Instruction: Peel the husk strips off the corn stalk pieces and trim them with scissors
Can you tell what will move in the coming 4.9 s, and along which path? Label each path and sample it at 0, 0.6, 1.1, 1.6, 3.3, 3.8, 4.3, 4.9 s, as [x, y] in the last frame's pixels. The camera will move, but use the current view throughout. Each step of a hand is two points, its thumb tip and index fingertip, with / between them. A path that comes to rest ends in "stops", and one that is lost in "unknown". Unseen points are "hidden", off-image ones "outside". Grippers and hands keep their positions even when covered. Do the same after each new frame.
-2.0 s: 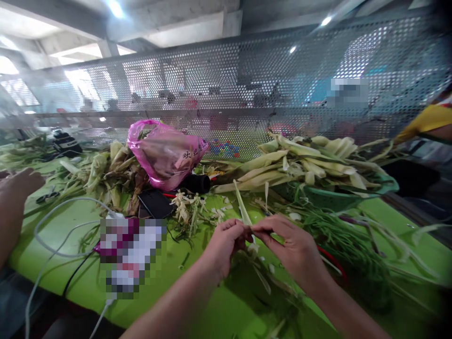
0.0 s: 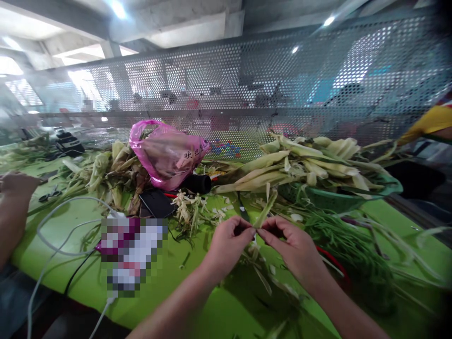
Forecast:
pale corn husk strip: [260, 220] [264, 219] [259, 219] [259, 219] [241, 209] [250, 218] [237, 227] [241, 225]
scissors with red and yellow handles: [329, 262] [329, 262] [329, 262] [329, 262] [300, 274] [285, 275] [295, 262] [320, 263]
left hand: [255, 229]/[252, 232] [261, 227]/[254, 227] [255, 224]/[249, 228] [262, 226]/[254, 227] [239, 214]/[237, 221] [247, 220]/[244, 227] [243, 217]/[240, 224] [247, 222]/[242, 226]
right hand: [258, 229]/[261, 231] [260, 225]/[263, 234] [255, 230]/[257, 229] [261, 225]/[262, 232] [300, 294]/[287, 247] [281, 280]/[270, 248] [285, 263]/[283, 250] [256, 230]/[256, 219]

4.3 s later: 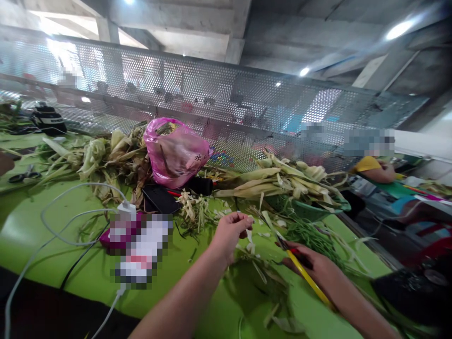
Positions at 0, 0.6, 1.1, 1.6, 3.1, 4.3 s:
pale corn husk strip: [250, 226] [252, 224] [253, 228] [248, 237] [264, 234] [262, 229]
scissors with red and yellow handles: [292, 256] [308, 254] [325, 252] stops
left hand: [257, 217]/[251, 224] [258, 223]/[251, 226] [258, 220]/[249, 226] [247, 252]/[249, 241] [269, 236]/[265, 235] [265, 230]/[262, 234]
right hand: [281, 259]/[276, 248] [264, 229]/[261, 221] [259, 229]/[257, 225] [271, 222]/[271, 221] [270, 231]/[267, 235] [268, 233]/[269, 233]

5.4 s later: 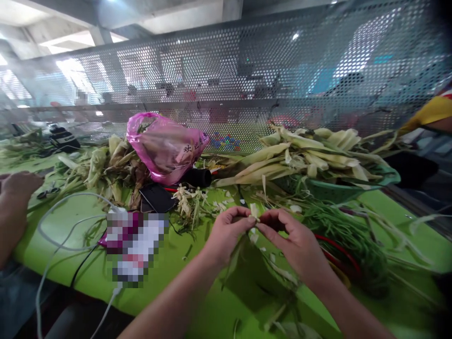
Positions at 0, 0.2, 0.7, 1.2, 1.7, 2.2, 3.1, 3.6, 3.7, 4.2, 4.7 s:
pale corn husk strip: [254, 219] [253, 216] [251, 219] [260, 223] [256, 217] [255, 218] [242, 207] [257, 218] [253, 217] [251, 217] [261, 228]
left hand: [258, 219]/[252, 217] [257, 217]/[250, 216] [253, 220]/[250, 220] [265, 227]/[260, 226] [257, 218]/[254, 221] [254, 218]/[252, 222] [242, 209]/[242, 211] [258, 221]/[251, 222] [255, 219]/[249, 220] [255, 218]/[249, 221] [261, 230]/[255, 229]
right hand: [258, 223]/[260, 222] [252, 225]/[253, 222] [257, 230]/[254, 228] [263, 221]/[265, 223] [260, 222]/[262, 222] [263, 225]/[259, 224] [288, 195]/[289, 198] [270, 221]/[266, 223] [270, 222]/[264, 218] [267, 219]/[268, 225] [258, 216]/[260, 219]

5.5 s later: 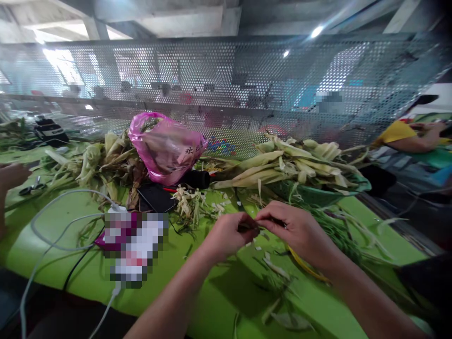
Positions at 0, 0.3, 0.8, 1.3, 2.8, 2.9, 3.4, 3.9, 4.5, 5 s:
left hand: [258, 235]/[257, 233] [257, 218]/[246, 218] [246, 227]/[250, 226] [254, 218]/[245, 218] [243, 219]/[246, 219] [244, 220]/[247, 221] [247, 222]/[251, 225] [259, 221]/[254, 224] [255, 215]/[248, 219] [248, 225]/[251, 223]

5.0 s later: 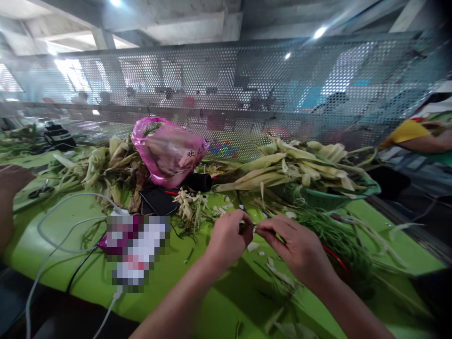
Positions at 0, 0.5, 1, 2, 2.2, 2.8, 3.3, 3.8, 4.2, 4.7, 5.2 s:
pale corn husk strip: [254, 230] [255, 224] [252, 227] [265, 221] [261, 223] [258, 229] [256, 233] [259, 242] [261, 233] stops
left hand: [250, 229]/[253, 227] [256, 217]/[248, 220] [246, 223]/[252, 222] [244, 219]/[248, 211] [256, 225]/[258, 219] [261, 224]/[257, 225] [257, 230]/[250, 224] [271, 242]/[258, 237] [264, 227]/[253, 227] stops
right hand: [260, 230]/[257, 230] [258, 227]/[257, 230] [257, 226]/[255, 226] [266, 221]/[264, 225] [263, 222]/[262, 228] [257, 226]/[255, 232] [267, 228]/[268, 230] [257, 226]/[258, 228] [272, 229]/[267, 228] [268, 230]/[261, 219] [267, 229]/[264, 231]

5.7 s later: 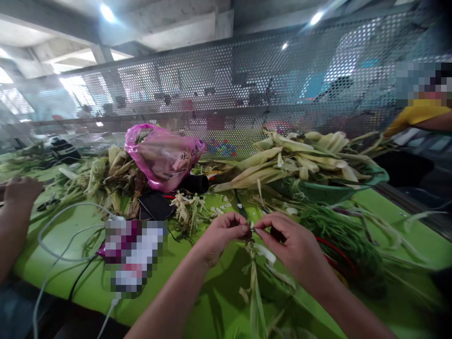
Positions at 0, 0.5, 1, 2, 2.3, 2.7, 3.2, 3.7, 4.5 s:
left hand: [255, 228]/[247, 227] [254, 230]/[244, 227] [245, 232]/[246, 226] [242, 225]/[248, 225] [244, 226]/[250, 226] [244, 216]/[239, 220] [242, 215]/[238, 219] [247, 228]/[243, 225] [249, 230]/[247, 229]
right hand: [261, 227]/[258, 231] [256, 232]/[254, 235] [249, 234]/[249, 229] [251, 227]/[247, 221] [250, 229]/[251, 227] [259, 228]/[260, 230] [256, 227]/[257, 229] [257, 226]/[251, 228] [254, 232]/[249, 222]

